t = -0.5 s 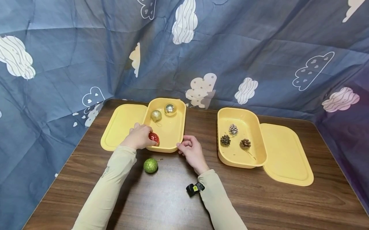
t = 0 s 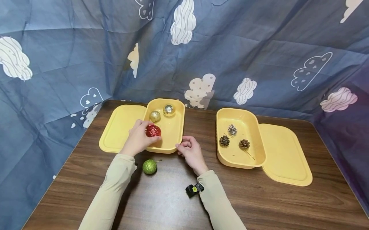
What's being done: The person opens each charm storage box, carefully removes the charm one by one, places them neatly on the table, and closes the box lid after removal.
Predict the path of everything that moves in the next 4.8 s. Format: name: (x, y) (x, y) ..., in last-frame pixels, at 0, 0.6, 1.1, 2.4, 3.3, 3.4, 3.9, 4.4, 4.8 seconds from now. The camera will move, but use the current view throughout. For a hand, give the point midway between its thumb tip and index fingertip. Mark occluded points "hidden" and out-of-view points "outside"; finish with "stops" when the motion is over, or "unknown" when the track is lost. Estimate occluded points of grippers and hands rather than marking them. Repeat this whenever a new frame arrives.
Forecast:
red textured bauble: (153, 132) (153, 135) (154, 142) (171, 161) (178, 171) stops
left hand: (163, 132) (161, 132) (158, 140) (179, 160) (188, 168) stops

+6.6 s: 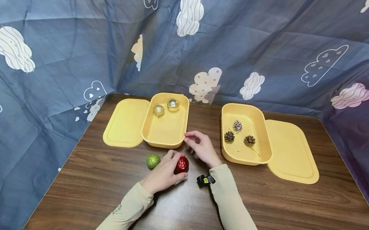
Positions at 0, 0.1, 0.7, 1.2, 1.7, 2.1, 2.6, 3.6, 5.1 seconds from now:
gold glitter bauble: (159, 111) (159, 111) (159, 111) (159, 111) (159, 111) (159, 111) (159, 111) (159, 111) (156, 121)
left hand: (192, 164) (192, 165) (192, 165) (192, 164) (191, 161) (165, 137) (148, 129) stops
right hand: (190, 137) (190, 137) (190, 137) (190, 137) (190, 137) (190, 137) (190, 137) (167, 113) (162, 118)

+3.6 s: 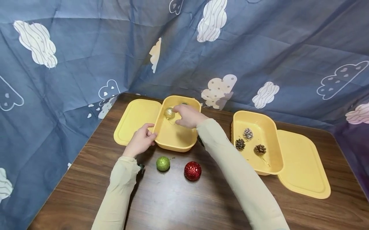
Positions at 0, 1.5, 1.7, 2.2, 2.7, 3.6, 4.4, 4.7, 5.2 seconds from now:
gold glitter bauble: (170, 113) (168, 123) (167, 124) (166, 127) (171, 122) (191, 118) (221, 135) (226, 144) (228, 158)
right hand: (180, 116) (173, 121) (173, 123) (172, 126) (177, 122) (196, 118) (225, 137) (230, 145) (232, 160)

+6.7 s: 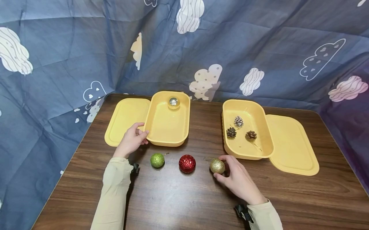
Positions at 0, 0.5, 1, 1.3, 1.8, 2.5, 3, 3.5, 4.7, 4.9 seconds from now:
right hand: (223, 166) (222, 169) (222, 169) (220, 167) (220, 165) (227, 155) (216, 132) (194, 125) (180, 108) (178, 107)

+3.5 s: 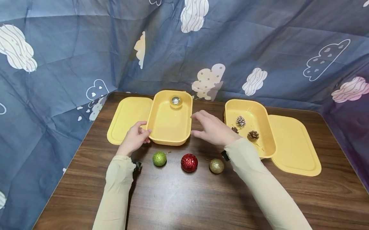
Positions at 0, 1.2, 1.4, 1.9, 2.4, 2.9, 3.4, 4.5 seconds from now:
shiny gold bauble: (176, 102) (174, 102) (174, 102) (175, 103) (176, 109) (174, 116) (173, 120) (182, 118)
right hand: (197, 124) (182, 107) (180, 106) (180, 104) (181, 109) (180, 116) (177, 121) (184, 121)

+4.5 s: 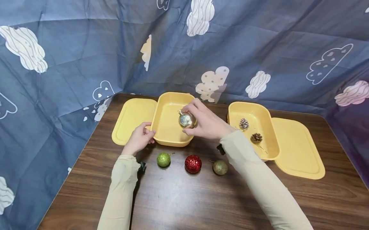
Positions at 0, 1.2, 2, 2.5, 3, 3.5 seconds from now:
shiny gold bauble: (187, 119) (213, 128) (241, 136) (252, 147) (253, 162) (249, 173)
right hand: (189, 122) (215, 128) (244, 135) (256, 146) (258, 161) (253, 172)

